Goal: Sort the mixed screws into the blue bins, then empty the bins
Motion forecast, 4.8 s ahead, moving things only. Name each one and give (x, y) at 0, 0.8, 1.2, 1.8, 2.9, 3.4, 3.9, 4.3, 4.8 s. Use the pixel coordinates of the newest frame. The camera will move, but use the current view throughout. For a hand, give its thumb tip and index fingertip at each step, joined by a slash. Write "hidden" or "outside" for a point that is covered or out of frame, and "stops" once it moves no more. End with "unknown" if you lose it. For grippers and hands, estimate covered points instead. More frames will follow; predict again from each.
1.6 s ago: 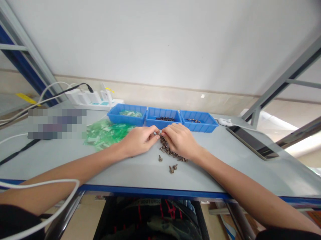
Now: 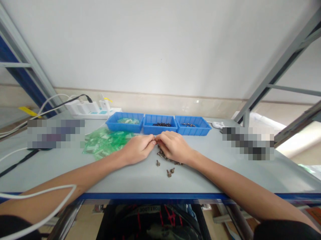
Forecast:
left hand: (155, 141)/(152, 148) (156, 143)/(153, 146) (156, 142)/(153, 148) (156, 144)/(154, 145) (155, 141)/(151, 148) (156, 141)/(154, 145) (155, 142)/(155, 141) (154, 141)/(154, 143) (154, 141)/(153, 144)

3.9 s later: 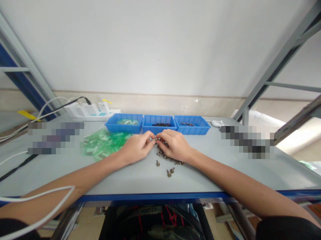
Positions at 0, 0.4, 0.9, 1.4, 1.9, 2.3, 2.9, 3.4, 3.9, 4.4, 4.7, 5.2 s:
small metal screw: (154, 139) (154, 139) (153, 140) (156, 139) (154, 139) (158, 133) (202, 101) hidden hidden hidden hidden hidden
right hand: (158, 141)/(157, 140) (158, 142)/(156, 141) (158, 142)/(158, 143) (158, 140)/(156, 139) (158, 140)/(157, 140) (162, 133)/(161, 135) (204, 103)/(203, 103) (197, 115)/(197, 115) (184, 123)/(184, 122) (170, 136)/(170, 134) (169, 137)/(169, 135) (165, 143)/(164, 141)

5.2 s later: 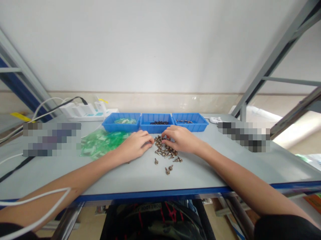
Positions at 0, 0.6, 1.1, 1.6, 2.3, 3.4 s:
left hand: (152, 144)/(153, 146) (151, 142)/(152, 140) (151, 141)/(153, 140) (154, 142)/(154, 137) (155, 144)/(153, 148) (155, 143)/(154, 142)
right hand: (163, 141)/(163, 139) (158, 142)/(156, 141) (158, 141)/(157, 142) (158, 140)/(157, 140) (157, 144)/(157, 145) (157, 143)/(157, 143)

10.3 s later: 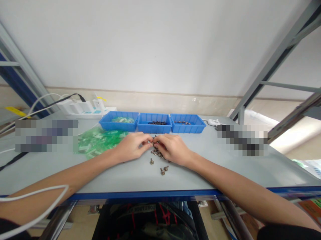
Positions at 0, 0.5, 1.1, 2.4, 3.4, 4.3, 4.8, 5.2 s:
small metal screw: (152, 142) (152, 142) (153, 141) (152, 141) (153, 141) (153, 142) (158, 142) (158, 139)
right hand: (157, 144)/(154, 144) (156, 145)/(155, 145) (157, 142)/(156, 143) (155, 142)/(156, 145) (156, 144)/(155, 144) (156, 144)/(160, 148) (159, 143)/(159, 144) (161, 143)/(158, 144)

